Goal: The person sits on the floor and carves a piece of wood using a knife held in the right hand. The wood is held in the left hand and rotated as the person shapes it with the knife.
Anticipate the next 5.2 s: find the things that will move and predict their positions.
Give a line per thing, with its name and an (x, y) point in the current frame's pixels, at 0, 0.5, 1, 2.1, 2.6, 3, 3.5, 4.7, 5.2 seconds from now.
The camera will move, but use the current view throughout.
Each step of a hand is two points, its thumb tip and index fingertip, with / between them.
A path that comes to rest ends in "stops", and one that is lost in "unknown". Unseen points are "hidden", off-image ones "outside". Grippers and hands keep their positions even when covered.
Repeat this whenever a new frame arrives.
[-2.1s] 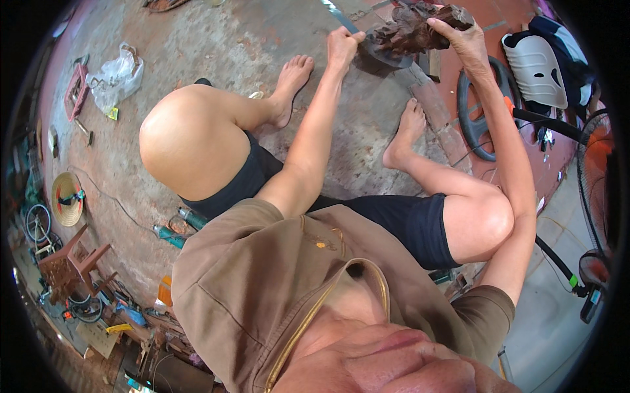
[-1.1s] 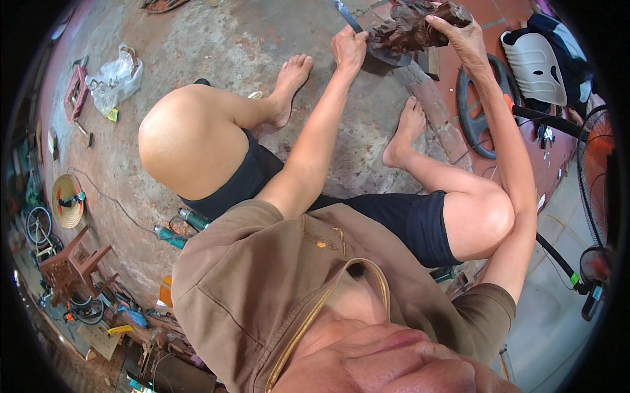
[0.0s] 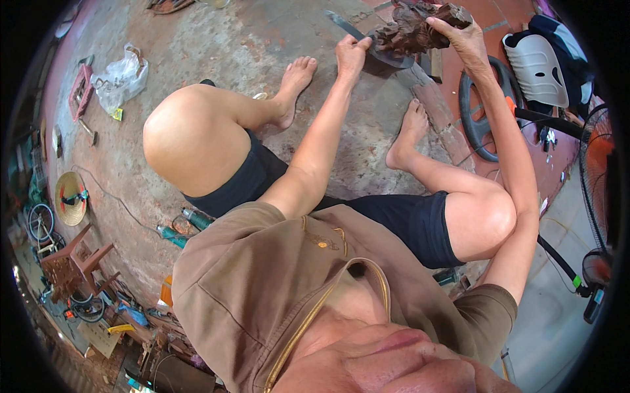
steel carving knife: (352, 31) (333, 30) (334, 26) (346, 21) (345, 21) (340, 21) (341, 23) (345, 15) (353, 3)
dark carved wooden statue: (415, 31) (407, 33) (400, 31) (397, 35) (394, 33) (396, 32) (400, 31) (405, 25) (402, 24)
left hand: (365, 38)/(362, 43) (349, 30)/(348, 36) (350, 27)/(349, 36) (357, 25)/(352, 28) (358, 25)/(352, 28) (353, 25)/(350, 30) (354, 24)/(350, 30) (360, 17)/(354, 26) (362, 12)/(355, 15)
right hand: (430, 21)/(438, 8) (424, 28)/outside (417, 12)/(430, 3) (409, 22)/(423, 10) (409, 17)/(423, 7) (414, 15)/(428, 5) (418, 12)/(432, 5) (416, 1)/outside (415, 1)/outside

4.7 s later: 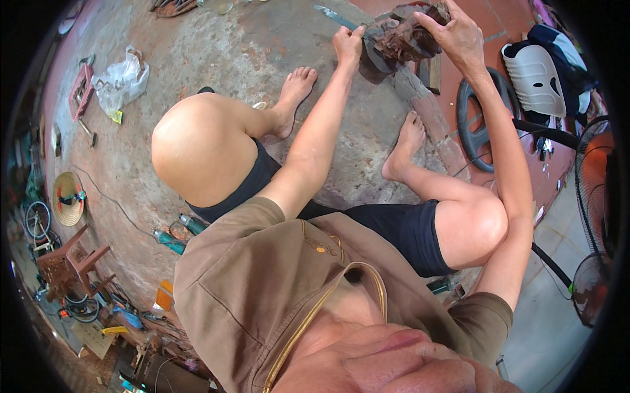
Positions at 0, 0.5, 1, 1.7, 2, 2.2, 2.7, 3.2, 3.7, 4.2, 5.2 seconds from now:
steel carving knife: (346, 25) (354, 13) (351, 20) outside outside hidden (330, 3) (339, 30) (341, 28) stops
left hand: (361, 27)/(354, 36) (363, 22)/(356, 25) (363, 27)/(356, 31) (356, 3)/(351, 5) outside outside (345, 14)/(339, 17) (354, 38)/(346, 37) (354, 36)/(348, 35) (357, 33)/(349, 34) (355, 33)/(355, 32)
right hand: (419, 14)/(442, 13) (417, 14)/(442, 13) (417, 13)/(440, 12) (413, 16)/(433, 6) (410, 27)/(421, 3) (414, 30)/(423, 6) (417, 33)/(419, 13) (408, 36)/(412, 13) stops

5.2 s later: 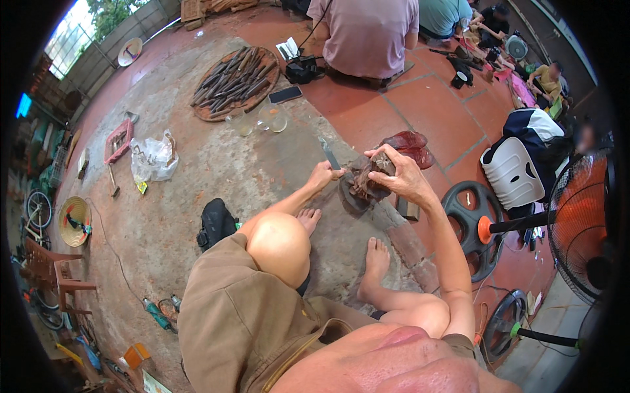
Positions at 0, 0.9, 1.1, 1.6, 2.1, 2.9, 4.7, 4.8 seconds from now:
steel carving knife: (334, 163) (340, 158) (333, 156) (339, 155) (340, 154) (339, 152) (355, 157) (355, 157)
left hand: (344, 172)/(344, 170) (347, 169)/(346, 166) (345, 164)/(344, 164) (347, 166)/(345, 165) (347, 164)/(346, 164) (348, 162)/(345, 165) (359, 166)/(353, 166) (360, 168)/(354, 167)
right hand: (373, 175)/(375, 155) (377, 175)/(382, 157) (376, 174)/(378, 153) (377, 174)/(383, 159) (378, 171)/(378, 151) (382, 166)/(384, 153) stops

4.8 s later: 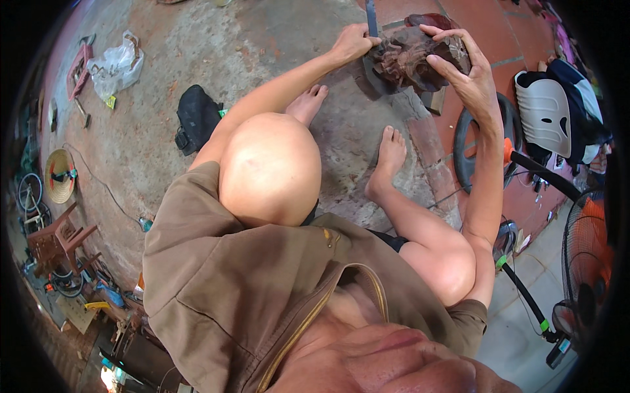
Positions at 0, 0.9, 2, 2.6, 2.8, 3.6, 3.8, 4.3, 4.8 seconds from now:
steel carving knife: (372, 27) (367, 25) (353, 32) (362, 35) (364, 36) (361, 36) (362, 34) (362, 25) (362, 16)
left hand: (379, 41)/(369, 39) (377, 36)/(369, 38) (363, 46)/(362, 41) (374, 49)/(364, 48) (373, 53)/(364, 47) (371, 52)/(365, 51) (373, 49)/(366, 47) (371, 35)/(366, 34) (369, 24)/(362, 25)
right hand: (432, 54)/(435, 39) (433, 53)/(437, 36) (418, 68)/(422, 34) (429, 44)/(433, 28) (422, 48)/(426, 30) (424, 49)/(428, 33) (421, 48)/(425, 31) (428, 43)/(435, 28) (429, 40)/(434, 26)

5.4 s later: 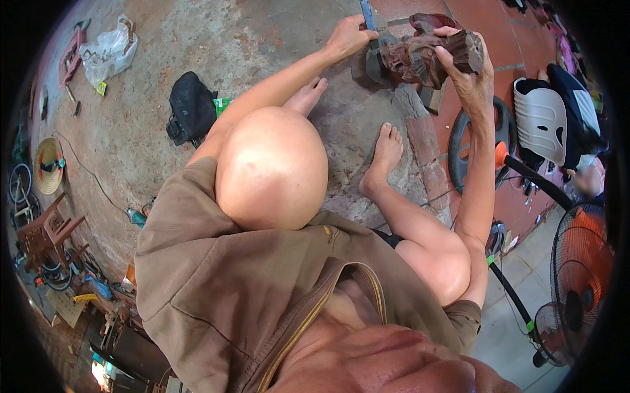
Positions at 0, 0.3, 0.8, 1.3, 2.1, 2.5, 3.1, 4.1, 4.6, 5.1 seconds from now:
left hand: (378, 35)/(374, 32) (382, 43)/(377, 39) (381, 29)/(370, 30) (381, 25)/(374, 26) (379, 28)/(373, 26) (379, 33)/(374, 34) (375, 24)/(372, 24) (382, 28)/(377, 29) (368, 14)/(367, 16) (381, 27)/(379, 26)

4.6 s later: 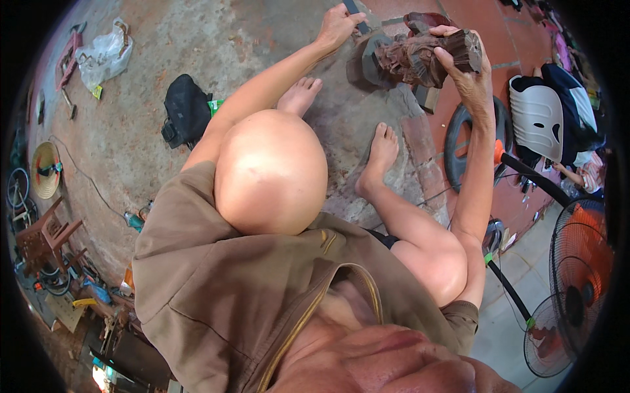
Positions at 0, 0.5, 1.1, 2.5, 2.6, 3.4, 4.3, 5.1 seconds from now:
steel carving knife: (355, 13) (363, 19) (357, 16) (378, 14) (367, 12) (377, 17) (352, 9) (337, 29)
dark carved wooden statue: (420, 59) (421, 62) (417, 63) (420, 62) (420, 62) (421, 62) (420, 60) (392, 56)
left hand: (362, 14)/(360, 16) (374, 26)/(372, 25) (368, 20)/(363, 22) (384, 20)/(376, 16) (375, 17)/(375, 21) (384, 28)/(377, 28) (361, 15)/(356, 16) (354, 44)/(349, 45)
right hand: (437, 49)/(441, 34) (435, 55)/(438, 36) (429, 58)/(431, 37) (432, 55)/(434, 35) (432, 55)/(435, 36) (433, 57)/(436, 38) (435, 51)/(436, 33) (378, 66)/(402, 29)

